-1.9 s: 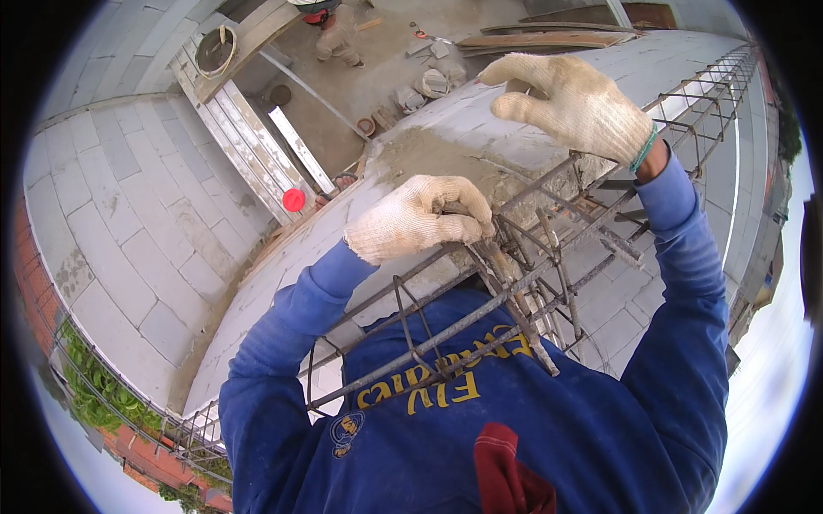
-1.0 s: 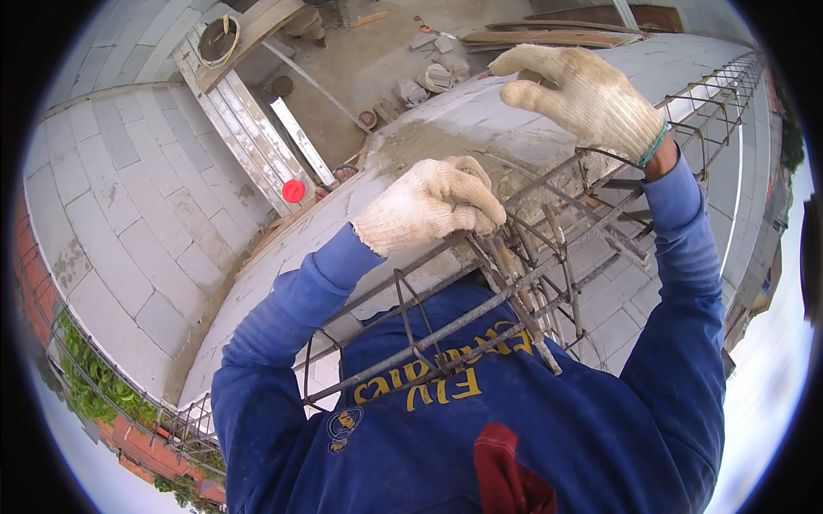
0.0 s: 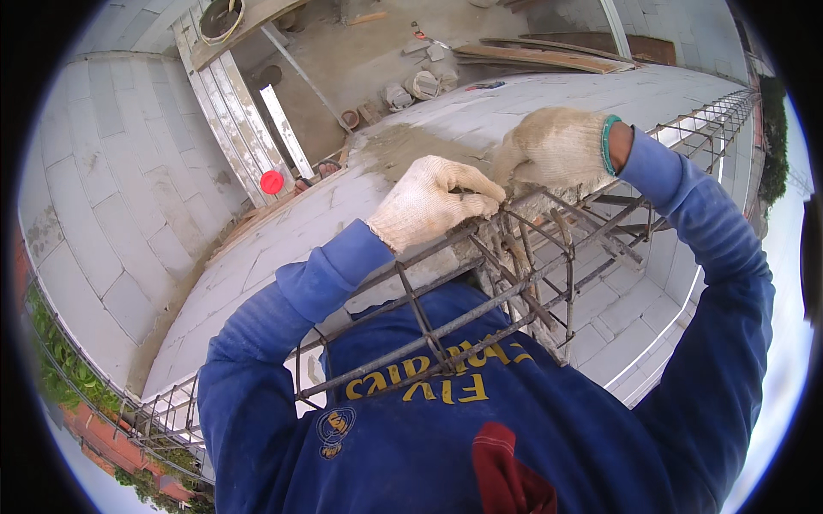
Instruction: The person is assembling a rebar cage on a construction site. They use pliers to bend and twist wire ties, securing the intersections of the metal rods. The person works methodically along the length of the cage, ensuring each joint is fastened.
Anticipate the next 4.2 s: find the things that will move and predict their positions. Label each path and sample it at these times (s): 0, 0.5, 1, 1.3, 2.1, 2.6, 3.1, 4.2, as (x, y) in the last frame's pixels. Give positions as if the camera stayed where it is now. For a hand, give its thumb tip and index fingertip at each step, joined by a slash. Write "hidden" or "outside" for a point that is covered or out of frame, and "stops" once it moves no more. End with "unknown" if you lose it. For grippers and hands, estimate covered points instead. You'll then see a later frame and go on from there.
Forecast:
left hand: (485, 211)/(496, 202) (488, 217)/(498, 204) (488, 216)/(491, 205) (492, 215)/(495, 200) (496, 234)/(500, 226) (489, 232)/(490, 226) (497, 226)/(493, 217) (492, 202)/(494, 205)
right hand: (520, 178)/(508, 168) (513, 205)/(495, 198) (513, 177)/(505, 175) (521, 189)/(511, 183) (505, 196)/(527, 191) (503, 212)/(514, 199) (488, 195)/(495, 186) (498, 175)/(499, 171)

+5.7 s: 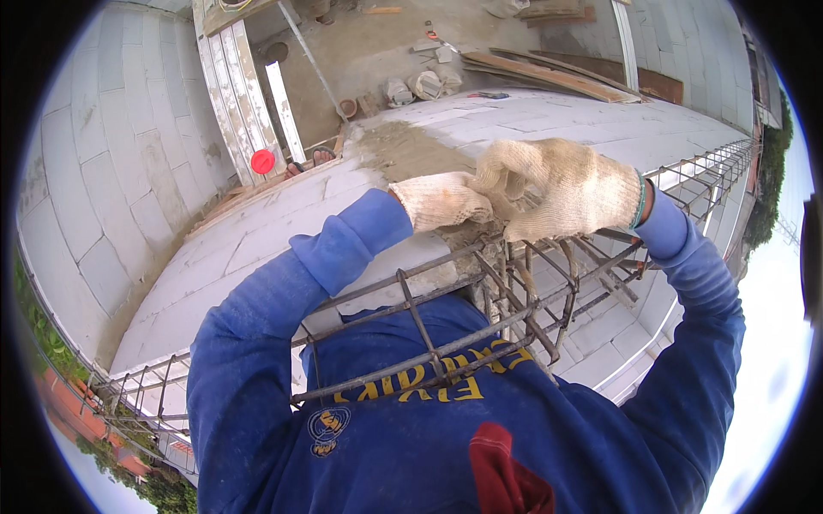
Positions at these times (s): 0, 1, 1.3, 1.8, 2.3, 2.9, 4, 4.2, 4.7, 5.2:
black-handled pliers: hidden hidden hidden hidden hidden hidden (636, 237) (652, 248) (715, 207) (591, 188)
short wire tie: (499, 225) (502, 229) (495, 224) (485, 236) (495, 221) (510, 210) (499, 210) (499, 210) (514, 218) (510, 202)
left hand: (489, 216)/(498, 210) (490, 230)/(490, 226) (499, 207)/(488, 206) (498, 196)/(508, 189) (475, 184)/(491, 181) (493, 227)/(488, 216) (465, 183)/(468, 164) (488, 179)/(476, 192) (502, 212)/(518, 203) (511, 179)/(530, 166)
right hand: (517, 235)/(494, 199) (512, 214)/(513, 206) (510, 220)/(512, 214) (489, 223)/(487, 214) (517, 206)/(500, 191) (629, 176)/(619, 127) (657, 247)/(671, 235) (681, 258)/(688, 246) (715, 222)/(695, 207) (617, 206)/(603, 191)

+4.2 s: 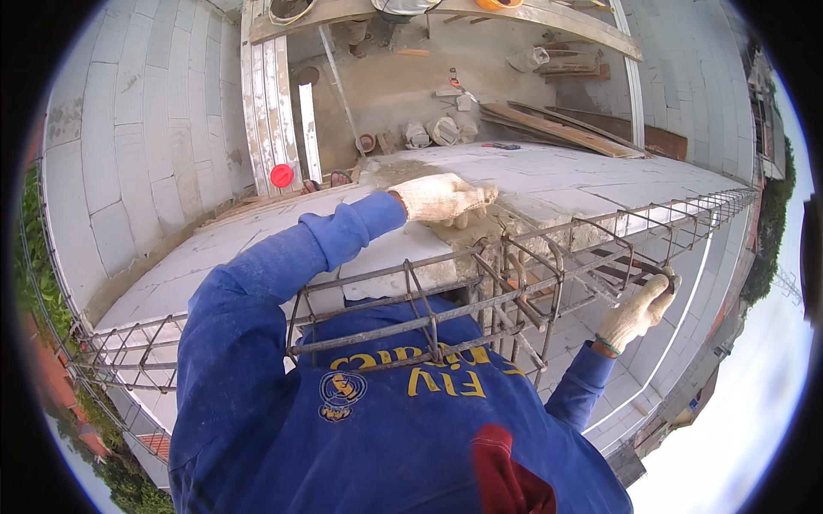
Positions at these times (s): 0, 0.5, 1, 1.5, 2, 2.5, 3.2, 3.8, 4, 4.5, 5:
black-handled pliers: (639, 271) (693, 218) (579, 208) (561, 190) (535, 172) (528, 180) (544, 182) (538, 144) (528, 157) (509, 166) (500, 152)
short wire tie: (499, 221) (510, 230) (507, 216) (512, 224) (508, 232) (510, 232) (507, 236) stops
left hand: (490, 199)/(478, 213) (500, 226)/(515, 222) (510, 198)/(527, 189) (501, 222)/(521, 194) (512, 215)/(511, 185) (514, 211)/(510, 189) (517, 195)/(525, 172) (579, 183)/(558, 187) (568, 174)/(561, 184) (543, 161)/(532, 158) (542, 166)/(544, 170)
right hand: (667, 276)/(674, 269) (691, 229)/(676, 225) (601, 221)/(590, 211) (589, 179)/(561, 161) (552, 141)/(517, 153) (538, 145)/(507, 149) (560, 168)/(558, 156) (522, 117)/(504, 85) (552, 73)/(528, 51) (476, 61)/(470, 75) (456, 74)/(446, 80)

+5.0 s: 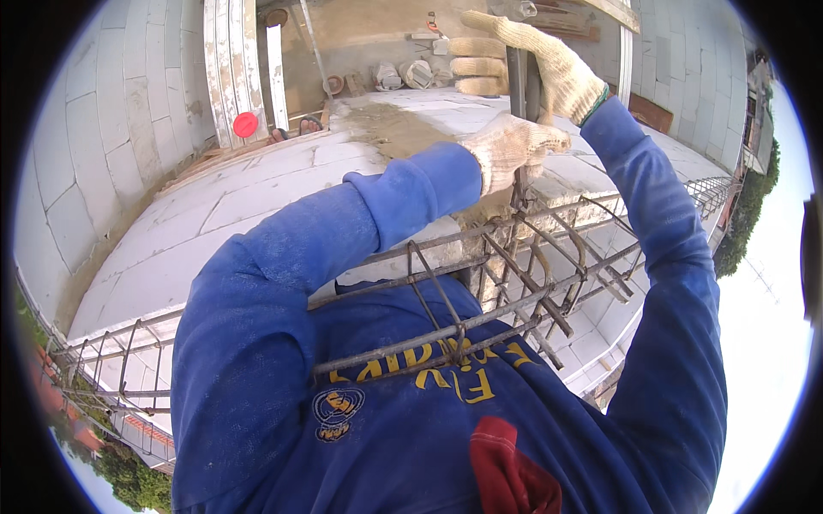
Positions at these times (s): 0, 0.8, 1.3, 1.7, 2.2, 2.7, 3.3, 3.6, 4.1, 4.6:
black-handled pliers: (522, 122) (525, 124) (511, 113) (519, 128) (527, 125) (538, 134) (510, 119) (525, 112) (501, 108) outside
short wire tie: (518, 216) (520, 217) (520, 219) (519, 220) (520, 218) (519, 220) (508, 211) (504, 207) (505, 214) hidden
left hand: (563, 144)/(561, 147) (557, 139)/(547, 137) (544, 141)/(512, 125) (549, 130)/(543, 129) (562, 131)/(559, 138) (570, 126)/(565, 141) (525, 110)/(526, 124) (527, 141)/(524, 139) (514, 90)/(517, 105) (270, 14)/(268, 9)
right hand: (490, 28)/(469, 31) (494, 22)/(465, 39) (473, 33)/(466, 37) (469, 39)/(463, 51) (497, 27)/(471, 25) (522, 60)/(511, 63) (529, 86)/(542, 53) (520, 72)/(528, 56) (516, 61)/(529, 37) (598, 114)/(561, 59)

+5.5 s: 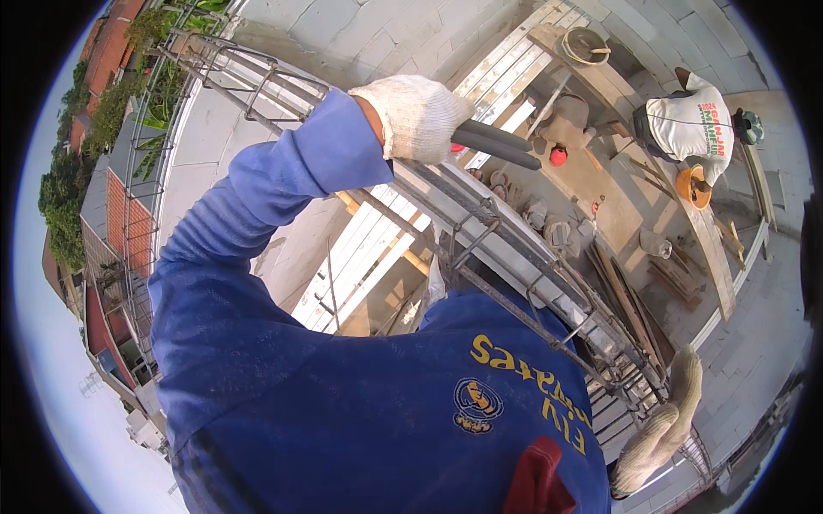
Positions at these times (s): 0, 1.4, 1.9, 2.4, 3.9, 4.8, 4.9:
black-handled pliers: (465, 134) (431, 90) (446, 46) (527, 7) (383, 333) (395, 313) (408, 298)
left hand: (432, 136)/(452, 119) (418, 111)/(422, 97) (432, 76)/(443, 44) outside (468, 350)/(506, 350) (428, 324)/(459, 322) (421, 301)/(420, 308)
right hand: (668, 402)/(684, 353) (619, 325)/(630, 327) unknown

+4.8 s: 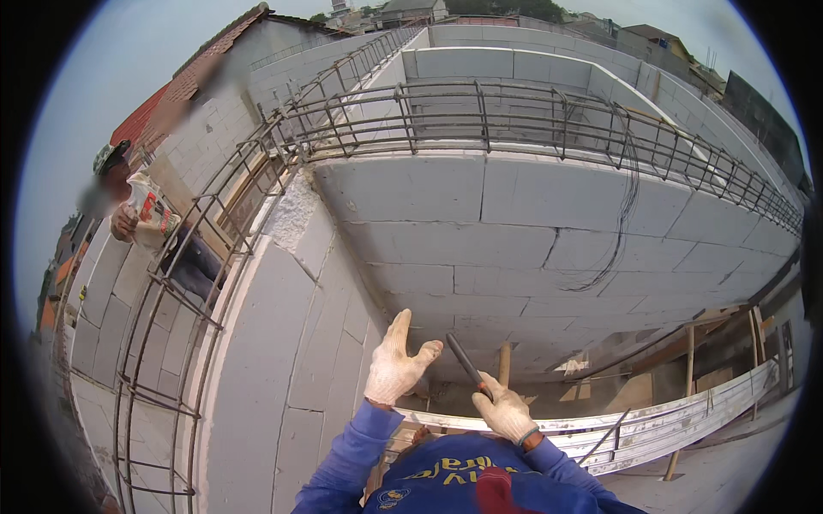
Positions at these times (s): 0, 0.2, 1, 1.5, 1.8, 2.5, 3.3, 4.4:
black-handled pliers: (478, 379) (439, 378) (514, 364) (554, 419) (595, 380) (463, 188) (534, 189) (587, 213)
bundle of tie wires: (625, 216) (625, 216) (625, 216) (614, 230) (598, 206) (438, 242) (480, 257) (513, 272)
few thin wire strands: hidden hidden hidden hidden hidden hidden (352, 229) (132, 76)
left hand: (424, 335)/(401, 308) (432, 364)/(451, 360) (523, 368)/(525, 344) (607, 154)/(589, 152) (583, 114)/(589, 111) (427, 167)/(438, 157) (328, 137)/(345, 131) (99, 134)/(97, 138)
right hand: (475, 399)/(479, 383) (443, 407)/(458, 368) (485, 399)/(498, 377) (544, 418)/(547, 410) (585, 377)/(578, 369) (436, 202)/(437, 202) (505, 176)/(499, 188) (575, 188)/(571, 199)

